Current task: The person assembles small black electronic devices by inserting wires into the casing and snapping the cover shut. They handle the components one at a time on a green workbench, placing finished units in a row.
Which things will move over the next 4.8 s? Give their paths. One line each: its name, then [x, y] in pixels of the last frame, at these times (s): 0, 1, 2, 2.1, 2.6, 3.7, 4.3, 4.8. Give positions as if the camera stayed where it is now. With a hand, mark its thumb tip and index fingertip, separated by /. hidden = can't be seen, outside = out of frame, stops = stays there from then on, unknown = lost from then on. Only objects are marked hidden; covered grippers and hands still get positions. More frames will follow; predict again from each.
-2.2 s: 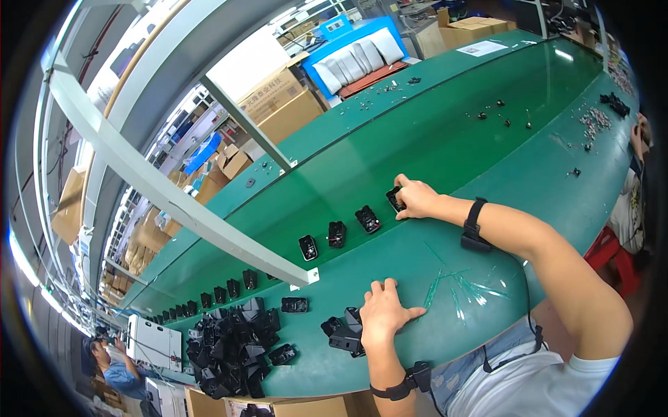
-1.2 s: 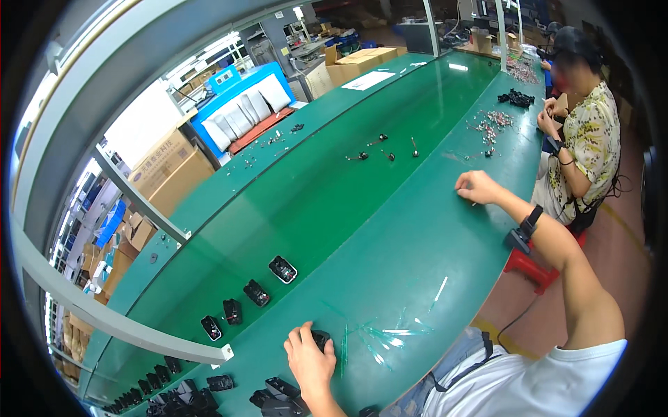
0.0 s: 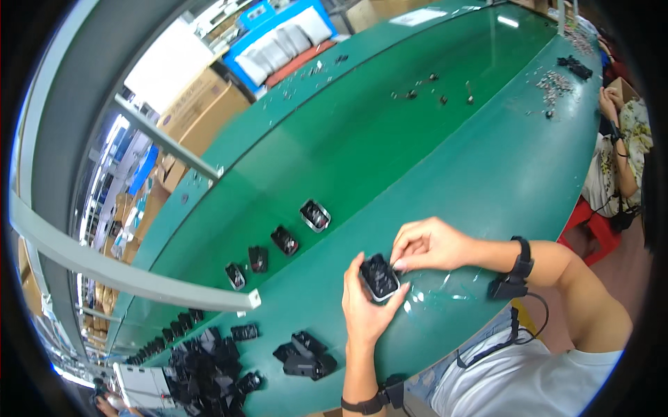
black plastic casing: [379, 277] [376, 281] [384, 268] [387, 267] [393, 276] [399, 299] [367, 266] [298, 232]
left hand: [402, 285]/[356, 256] [354, 280]/[369, 259] [404, 283]/[366, 279] [407, 283]/[371, 280] [403, 279]/[378, 290] [388, 287]/[364, 291] [340, 346]/[301, 329] [312, 347]/[283, 341]
right hand: [398, 267]/[393, 262] [397, 277]/[395, 271] [397, 273]/[401, 269] [397, 273]/[402, 270] [396, 287]/[401, 279] [387, 307]/[380, 297] [376, 262]/[369, 246] [309, 238]/[304, 225]

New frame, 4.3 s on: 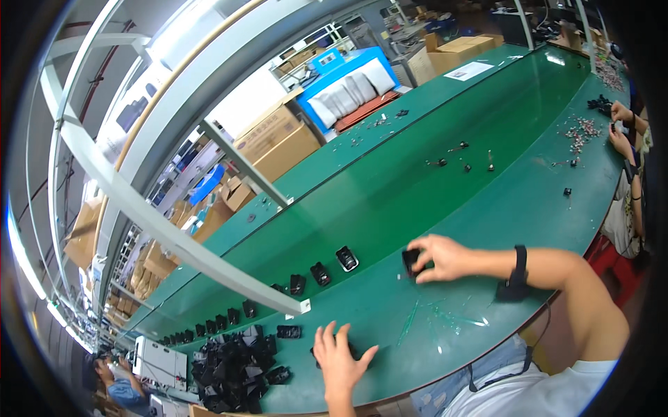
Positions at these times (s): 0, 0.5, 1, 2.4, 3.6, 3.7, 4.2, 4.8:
black plastic casing: [413, 262] [367, 246] [351, 244] stops
black plastic casing: hidden [341, 345] [341, 330] [340, 330] [329, 338] [329, 337] [406, 279] [413, 284]
bunch of small wired components: [464, 161] [464, 161] [464, 161] [425, 170] [429, 268] [431, 267] [436, 272] [436, 272]
small wired component: hidden hidden hidden hidden hidden hidden [432, 252] [435, 273]
left hand: [375, 348]/[347, 327] [350, 349]/[327, 338] [358, 331]/[339, 318] [354, 331]/[344, 325] [336, 348]/[323, 344] [336, 347]/[323, 343] [417, 291]/[403, 288] [435, 295]/[403, 268]
right hand: [419, 282]/[416, 269] [367, 260]/[364, 249] [475, 162]/[488, 134] [428, 178]/[425, 171] [420, 278]/[413, 269] [421, 277]/[414, 267] [431, 256]/[426, 243] [440, 274]/[437, 269]

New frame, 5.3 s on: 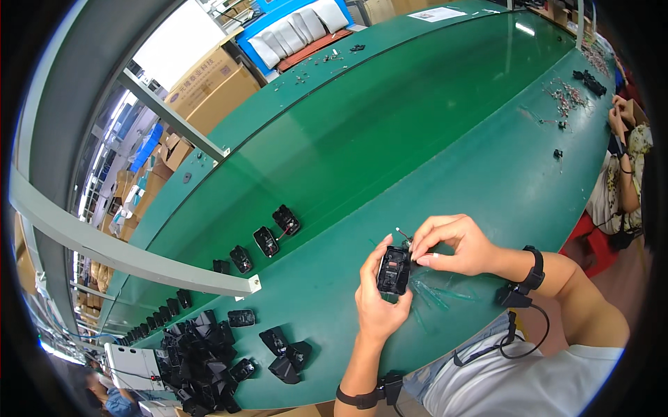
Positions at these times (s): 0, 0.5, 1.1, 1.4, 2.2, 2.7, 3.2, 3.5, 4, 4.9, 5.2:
black plastic casing: [394, 270] [400, 279] [405, 278] [406, 280] [392, 268] [407, 269] [408, 269] [386, 261] [326, 187] [312, 199] [312, 199]
black plastic casing: [299, 353] [299, 353] [299, 353] [299, 353] [299, 353] [299, 353] [299, 353] [299, 353] [295, 347] [371, 262] [386, 255]
small wired component: [412, 256] [420, 266] [420, 276] [421, 283] hidden hidden hidden hidden hidden hidden hidden
small wired component: hidden hidden hidden hidden hidden hidden hidden hidden hidden [415, 224] [427, 215]
left hand: [409, 279]/[381, 245] [405, 295]/[401, 253] [392, 290]/[396, 248] [393, 293]/[396, 250] [387, 279]/[388, 251] [395, 274]/[393, 246] [393, 274]/[392, 278] [361, 302]/[349, 297] [310, 342]/[280, 336] [395, 262]/[371, 244] [391, 252]/[387, 245]
right hand: [422, 261]/[416, 257] [425, 264]/[423, 260] [427, 279]/[427, 275] [427, 285]/[427, 281] [417, 298]/[406, 280] [426, 297]/[413, 282] [428, 278]/[418, 275] [404, 286]/[392, 272] [336, 205]/[332, 192] [410, 241]/[406, 228] [424, 227]/[415, 217]

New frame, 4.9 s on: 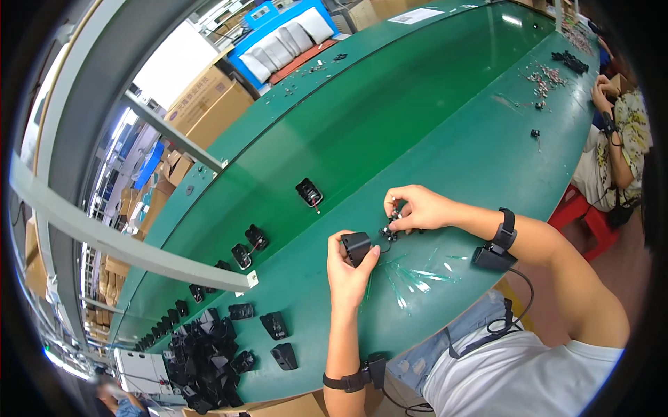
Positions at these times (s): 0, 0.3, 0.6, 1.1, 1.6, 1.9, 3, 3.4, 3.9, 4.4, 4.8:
black plastic casing: [356, 247] [370, 240] [371, 241] [370, 240] [385, 233] [387, 234] [384, 238] [387, 237] [352, 207] [318, 190] [305, 201]
small wired component: [398, 212] [407, 202] [403, 214] [402, 231] [402, 234] [398, 242] hidden hidden hidden hidden hidden
left hand: [379, 246]/[356, 231] [374, 237]/[372, 232] [379, 246]/[368, 238] [373, 238]/[369, 222] [368, 237]/[372, 219] [374, 239]/[371, 223] [387, 234]/[382, 218] [389, 233]/[381, 214] [346, 289]/[329, 270] [308, 351]/[280, 341] [297, 353]/[272, 343]
right hand: [393, 228]/[390, 216] [405, 213]/[395, 204] [406, 223]/[394, 216] [407, 232]/[405, 227] [407, 235]/[405, 229] [402, 245]/[401, 238] [413, 255]/[400, 240] [410, 256]/[402, 237] [383, 224]/[372, 206] [330, 208]/[327, 198] [391, 223]/[378, 209]

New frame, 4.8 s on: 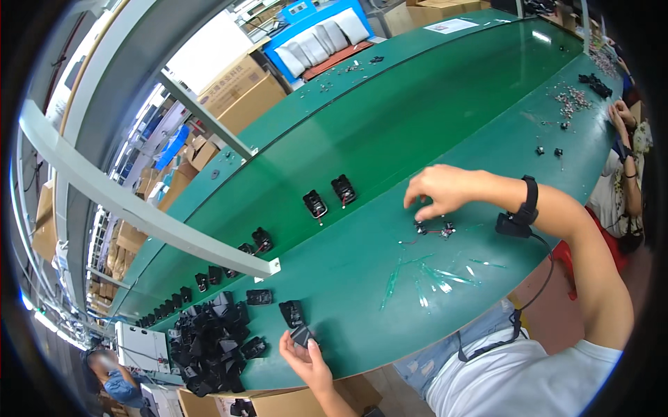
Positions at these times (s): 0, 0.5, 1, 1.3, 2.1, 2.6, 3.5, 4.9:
black plastic casing: [303, 337] [385, 239] [390, 246] [402, 246] [413, 244] [406, 240] [417, 243] [334, 197]
small wired component: hidden [422, 211] [427, 227] [427, 227] [420, 254] hidden hidden hidden
left hand: [311, 341]/[287, 329] [374, 234]/[373, 223] [388, 241]/[388, 222] [393, 243]/[396, 218] [407, 246]/[401, 229] [405, 246]/[392, 230] [396, 235]/[397, 227] [310, 308]/[291, 298]
right hand: [419, 222]/[408, 206] [421, 219]/[414, 216] [428, 231]/[426, 224] [430, 231]/[425, 224] [427, 256]/[425, 253] [425, 267]/[418, 251] [434, 241]/[417, 248] [400, 193]/[389, 191]

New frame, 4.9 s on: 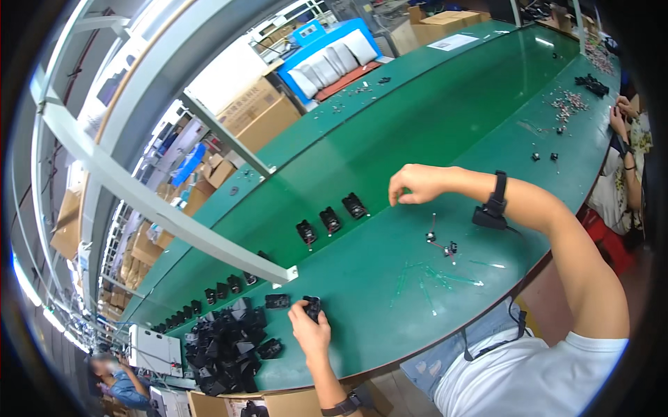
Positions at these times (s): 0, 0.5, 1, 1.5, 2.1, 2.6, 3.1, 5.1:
black plastic casing: [312, 309] [407, 247] [406, 248] [408, 241] [410, 244] [410, 244] [415, 244] hidden
small wired component: [431, 236] [429, 235] [422, 240] [437, 231] [419, 248] [418, 251] [426, 250] hidden
left hand: [322, 313]/[304, 304] [419, 254]/[395, 240] [416, 244]/[406, 230] [419, 238]/[410, 223] [393, 244]/[400, 228] [402, 247]/[399, 231] [408, 241]/[411, 224] [310, 267]/[284, 272]
right hand: [403, 206]/[394, 205] [430, 237]/[424, 228] [422, 241]/[424, 238] [439, 228]/[440, 227] [425, 247]/[424, 240] [425, 249]/[426, 243] [430, 251]/[430, 246] [384, 197]/[375, 189]

